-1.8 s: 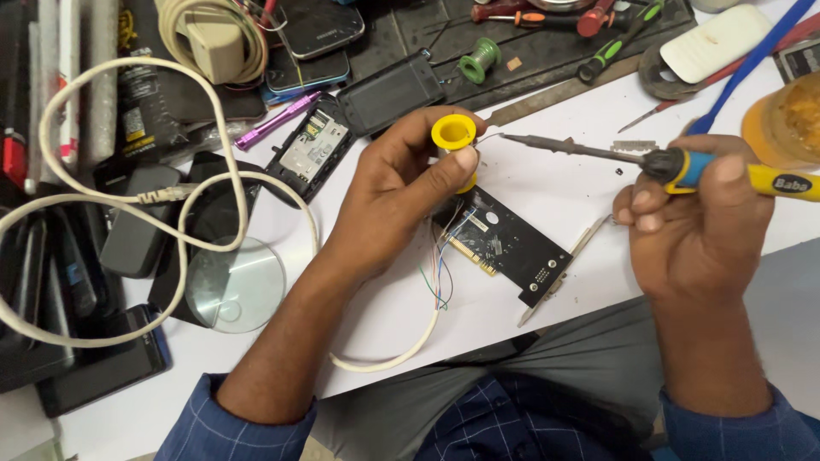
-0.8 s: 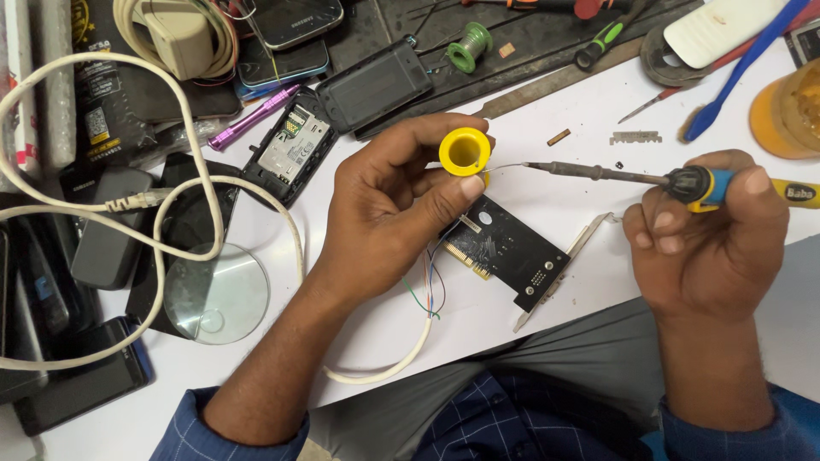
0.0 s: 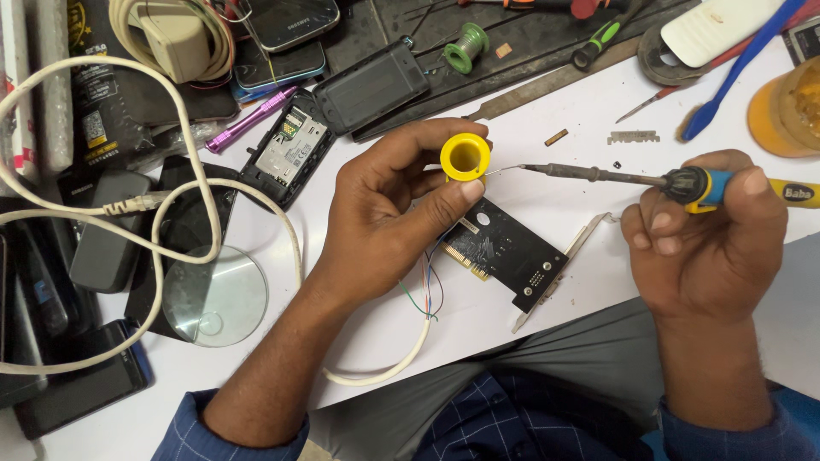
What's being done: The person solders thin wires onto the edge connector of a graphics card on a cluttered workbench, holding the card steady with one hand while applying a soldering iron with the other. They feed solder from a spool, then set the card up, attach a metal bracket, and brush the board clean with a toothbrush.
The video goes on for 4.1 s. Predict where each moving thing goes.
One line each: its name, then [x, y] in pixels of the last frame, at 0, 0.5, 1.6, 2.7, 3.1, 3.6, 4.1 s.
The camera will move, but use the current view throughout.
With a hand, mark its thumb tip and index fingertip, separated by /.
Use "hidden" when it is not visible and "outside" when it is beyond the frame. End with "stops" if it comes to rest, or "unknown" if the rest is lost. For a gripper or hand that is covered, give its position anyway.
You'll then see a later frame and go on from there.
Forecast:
yellow solder wire spool: [465, 161] [466, 161] [466, 160] [469, 159] [469, 160] [360, 136] [360, 191]
yellow and blue soldering iron: [694, 186] [696, 187] [693, 186] [696, 186] [697, 187] [690, 210] [618, 235]
left hand: [477, 192]/[477, 136] [476, 193]/[478, 137] [475, 192]/[478, 135] [478, 190]/[481, 137] [477, 189]/[479, 137] [376, 145]/[371, 133] [361, 221]/[341, 192]
right hand: [758, 188]/[699, 209] [760, 189]/[700, 212] [753, 190]/[701, 207] [752, 189]/[703, 209] [753, 190]/[708, 207] [728, 232]/[698, 219] [611, 239]/[627, 207]

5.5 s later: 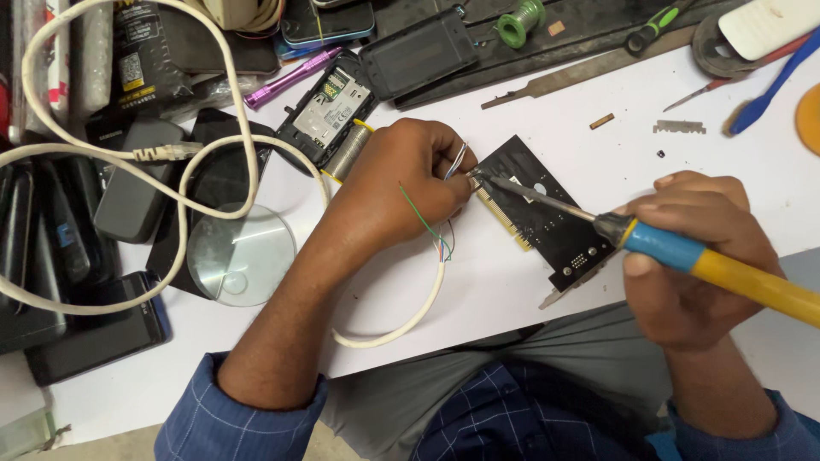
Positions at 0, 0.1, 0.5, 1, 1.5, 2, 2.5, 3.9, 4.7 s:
yellow and blue soldering iron: [647, 239] [643, 236] [641, 234] [607, 221] [573, 212] [573, 209] [576, 214] [673, 5] outside
black graphics card with metal bracket: [542, 213] [542, 213] [542, 213] [542, 213] [531, 198] [531, 196] [532, 200] [514, 151] [538, 119]
white network cable with stripped wires: [209, 149] [208, 147] [208, 147] [209, 147] [213, 144] [214, 143] [212, 144] [225, 169] [232, 153]
left hand: [460, 186]/[462, 174] [462, 184]/[465, 173] [462, 181]/[463, 169] [464, 173]/[451, 170] [463, 167]/[455, 174] [452, 175]/[468, 163] [478, 177]/[470, 155] [442, 108]/[460, 99] [455, 85]/[471, 77]
right hand: [633, 242]/[654, 215] [628, 237]/[645, 208] [629, 234]/[644, 205] [568, 235]/[590, 201] [523, 249]/[547, 200] [526, 247]/[547, 199] [525, 247]/[551, 205] [635, 16]/outside outside

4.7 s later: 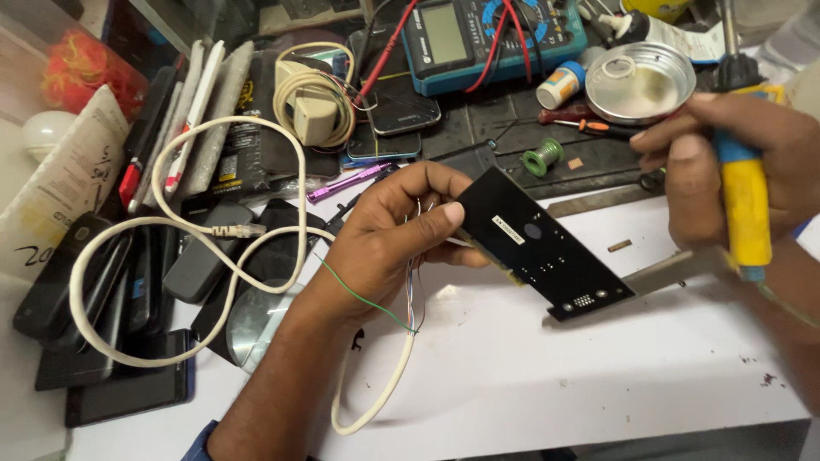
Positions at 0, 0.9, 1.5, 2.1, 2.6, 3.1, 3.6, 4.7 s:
yellow and blue soldering iron: [738, 122] [746, 174] [772, 213] [784, 221] [795, 229] [798, 224] [802, 219] [793, 171]
black graphics card with metal bracket: [541, 246] [542, 353] [542, 354] [537, 354] [537, 352] [536, 352] [541, 351] [554, 345]
white network cable with stripped wires: [260, 241] [287, 252] [286, 253] [278, 254] [289, 253] stops
left hand: [456, 208]/[474, 202] [443, 348]/[491, 327] [466, 353]/[519, 301] [460, 357]/[516, 300] [460, 366]/[518, 304] [477, 387]/[520, 301] [499, 396]/[517, 306] [509, 392]/[538, 303]
right hand: [683, 117]/[655, 122] [707, 170]/[714, 139] [683, 172]/[673, 152] [679, 168]/[665, 154] [703, 176]/[686, 165] [711, 175]/[691, 169] [706, 175]/[682, 174] [775, 180]/[725, 144]

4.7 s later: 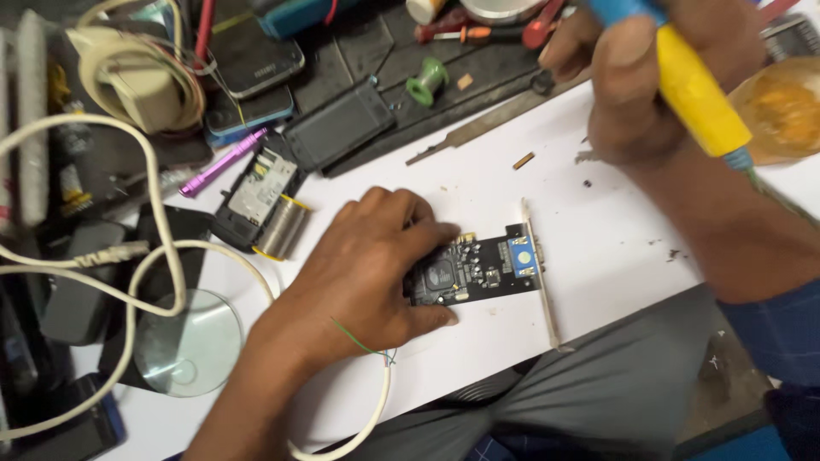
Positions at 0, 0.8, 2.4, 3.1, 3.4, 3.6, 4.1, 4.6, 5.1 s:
yellow and blue soldering iron: [647, 32] outside hidden hidden hidden hidden hidden hidden hidden
black graphics card with metal bracket: [471, 270] [443, 261] [341, 270] [416, 276] [413, 267] [424, 266] [422, 259] [448, 199] [406, 275]
left hand: [441, 325]/[450, 233] [442, 312]/[437, 210] [396, 315]/[365, 198] [397, 297]/[386, 201] [398, 310]/[349, 211] [395, 314]/[362, 230] [400, 327]/[366, 204] outside [446, 304]/[444, 250]
right hand: [628, 46]/[586, 18] outside outside [477, 368]/[466, 371] [547, 333]/[525, 354] [563, 314]/[525, 328] [532, 310]/[505, 290] [554, 277]/[509, 273] [514, 375]/[488, 339]

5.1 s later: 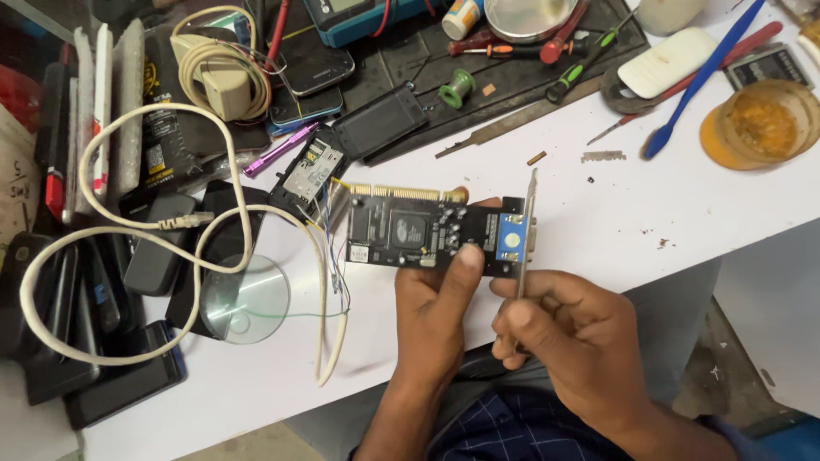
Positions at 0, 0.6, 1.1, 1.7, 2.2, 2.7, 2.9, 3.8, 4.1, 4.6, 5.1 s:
black graphics card with metal bracket: [438, 233] [469, 253] [437, 266] [443, 275] [450, 286] [451, 284] [454, 259] [445, 198] [421, 190] [362, 184] [358, 184]
round jar of orange flux: [758, 125] [758, 125] [758, 125] [758, 125] [758, 125] [758, 125] [758, 125] [758, 125] [758, 125] [758, 125] [790, 110]
left hand: [470, 251]/[468, 217] [467, 258]/[493, 225] [481, 279]/[451, 215] [498, 305]/[456, 221] [499, 323]/[470, 232] [500, 317]/[477, 234] [501, 301]/[487, 221] [479, 260]/[481, 152] [444, 247]/[464, 155] [390, 186]/[410, 152] [383, 177]/[404, 147]
right hand: [519, 310]/[499, 288] [497, 373]/[477, 330] [535, 329]/[525, 320] [556, 312]/[534, 310] [568, 308]/[535, 289] [575, 283]/[550, 268] [565, 265]/[544, 255] [537, 215]/[500, 203] [529, 227]/[513, 235] [768, 142]/outside [740, 130]/outside

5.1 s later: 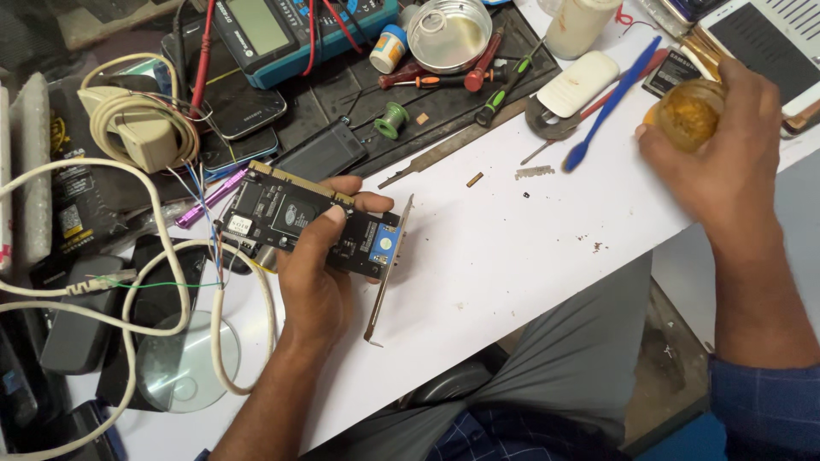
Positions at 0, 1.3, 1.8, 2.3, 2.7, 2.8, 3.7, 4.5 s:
thin red-handled screwdriver: [597, 105] [597, 105] [597, 105] [594, 106] [587, 111] [584, 108] hidden [558, 183]
left hand: [332, 214]/[351, 181] [306, 204]/[338, 183] [303, 205]/[334, 183] [305, 205]/[339, 183] [296, 194]/[336, 179] [294, 192]/[336, 177] [302, 192]/[344, 181] [266, 181]/[320, 169]
right hand: [652, 137]/[727, 75] outside [701, 41]/[703, 22] [632, 74]/[629, 36] [602, 87]/[588, 62] [600, 80]/[586, 61] [642, 64]/[646, 62] [625, 236]/[613, 229]

